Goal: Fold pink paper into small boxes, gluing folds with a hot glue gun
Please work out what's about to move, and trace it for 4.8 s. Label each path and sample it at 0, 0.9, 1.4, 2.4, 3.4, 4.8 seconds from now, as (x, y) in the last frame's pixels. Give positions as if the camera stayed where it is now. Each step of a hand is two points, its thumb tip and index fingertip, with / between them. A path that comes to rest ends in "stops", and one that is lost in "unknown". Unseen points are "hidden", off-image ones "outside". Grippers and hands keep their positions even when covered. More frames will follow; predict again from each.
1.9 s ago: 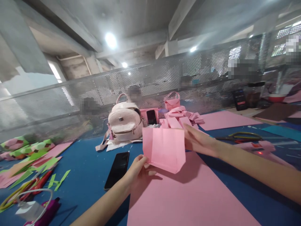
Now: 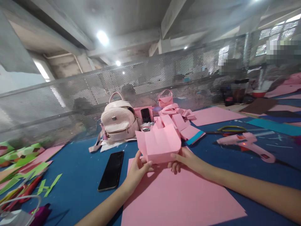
creased pink paper being folded into a box: (159, 145) (161, 151) (161, 161) (160, 167) (150, 156) (150, 156)
left hand: (154, 160)/(150, 150) (155, 162)/(152, 166) (163, 173)/(168, 174) (163, 164)/(168, 164) (158, 180)/(166, 173) (140, 152)/(131, 137)
right hand: (170, 155)/(169, 162) (173, 150)/(174, 159) (169, 167)/(167, 169) (167, 175)/(165, 170) (168, 162)/(164, 157) (170, 162)/(171, 161)

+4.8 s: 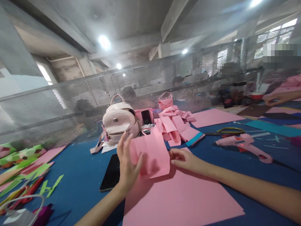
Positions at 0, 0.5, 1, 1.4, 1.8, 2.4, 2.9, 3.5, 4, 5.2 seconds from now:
creased pink paper being folded into a box: (151, 155) (154, 155) (157, 156) (158, 157) (159, 156) (164, 183) (167, 200) (168, 201) (167, 200) (160, 167)
left hand: (142, 151)/(134, 137) (147, 163)/(143, 152) (149, 164)/(146, 150) (151, 165)/(147, 148) (150, 167)/(145, 149) (126, 147)/(135, 137) (155, 175)/(158, 164) (158, 178)/(160, 178) (160, 172)/(163, 175) (137, 148)/(141, 144)
right hand: (170, 161)/(171, 160) (168, 155)/(170, 158) (169, 156)/(173, 159) (169, 156)/(171, 158) (170, 155)/(166, 151) (180, 171)/(183, 169) (167, 178)/(168, 176) (164, 172)/(166, 176) (171, 177)/(168, 178) (176, 152)/(170, 152)

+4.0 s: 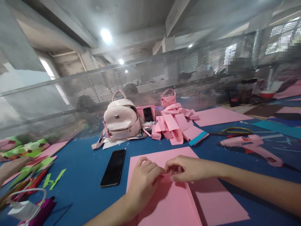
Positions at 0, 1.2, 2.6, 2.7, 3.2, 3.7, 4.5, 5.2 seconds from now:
creased pink paper being folded into a box: (168, 203) (162, 167) (172, 168) (171, 166) (173, 161) (169, 160) (169, 165) (163, 164)
left hand: (162, 173)/(164, 175) (138, 146)/(142, 142) (155, 152)/(161, 146) (155, 149)/(160, 145) (155, 154)/(155, 149) (155, 155)/(156, 153) (156, 167)/(161, 160) (158, 169)/(161, 163)
right hand: (173, 178)/(169, 179) (179, 153)/(173, 152) (177, 158)/(168, 156) (176, 157)/(167, 155) (174, 155)/(167, 154) (169, 152)/(167, 151) (165, 161)/(162, 163) (163, 159)/(166, 163)

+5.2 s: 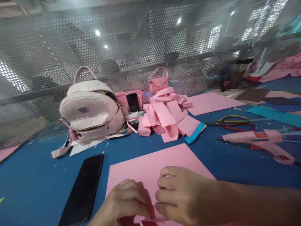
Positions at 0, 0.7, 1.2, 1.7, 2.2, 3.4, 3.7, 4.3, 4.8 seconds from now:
creased pink paper being folded into a box: (162, 220) outside outside outside outside (154, 184) (148, 177) (147, 174) (155, 185)
left hand: outside/(157, 218) outside outside outside outside (131, 199)/(128, 202) (131, 194)/(131, 198) (130, 194)/(130, 196) unknown
right hand: (161, 201)/(165, 207) (172, 211)/(166, 213) outside outside (126, 220)/outside unknown

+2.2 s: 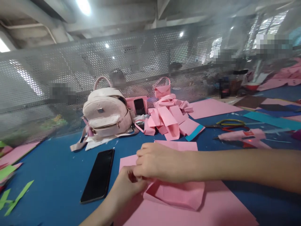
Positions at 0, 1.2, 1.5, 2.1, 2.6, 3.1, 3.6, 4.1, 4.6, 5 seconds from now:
creased pink paper being folded into a box: (174, 186) (160, 163) (155, 159) (155, 157) (161, 161) (170, 166) (169, 174) (169, 175) (164, 169) (161, 167)
left hand: (153, 182)/(144, 187) (143, 173)/(141, 173) stops

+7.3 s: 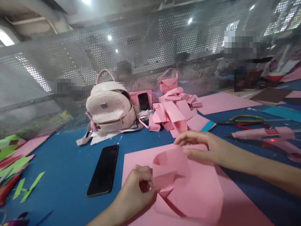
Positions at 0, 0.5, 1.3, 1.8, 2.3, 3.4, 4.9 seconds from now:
creased pink paper being folded into a box: (187, 187) (152, 154) (150, 155) (150, 153) (151, 151) (153, 150) (158, 169)
left hand: (153, 188)/(154, 195) (158, 174)/(155, 184) (158, 172)/(154, 181) (157, 172)/(153, 183) (157, 169)/(148, 180) (153, 165)/(150, 166) (153, 172)/(144, 182)
right hand: (183, 148)/(179, 144) (169, 201)/(170, 185) (163, 185)/(169, 187) (162, 184)/(169, 187) (162, 183)/(169, 183) (171, 150)/(169, 135) (169, 167)/(172, 166)

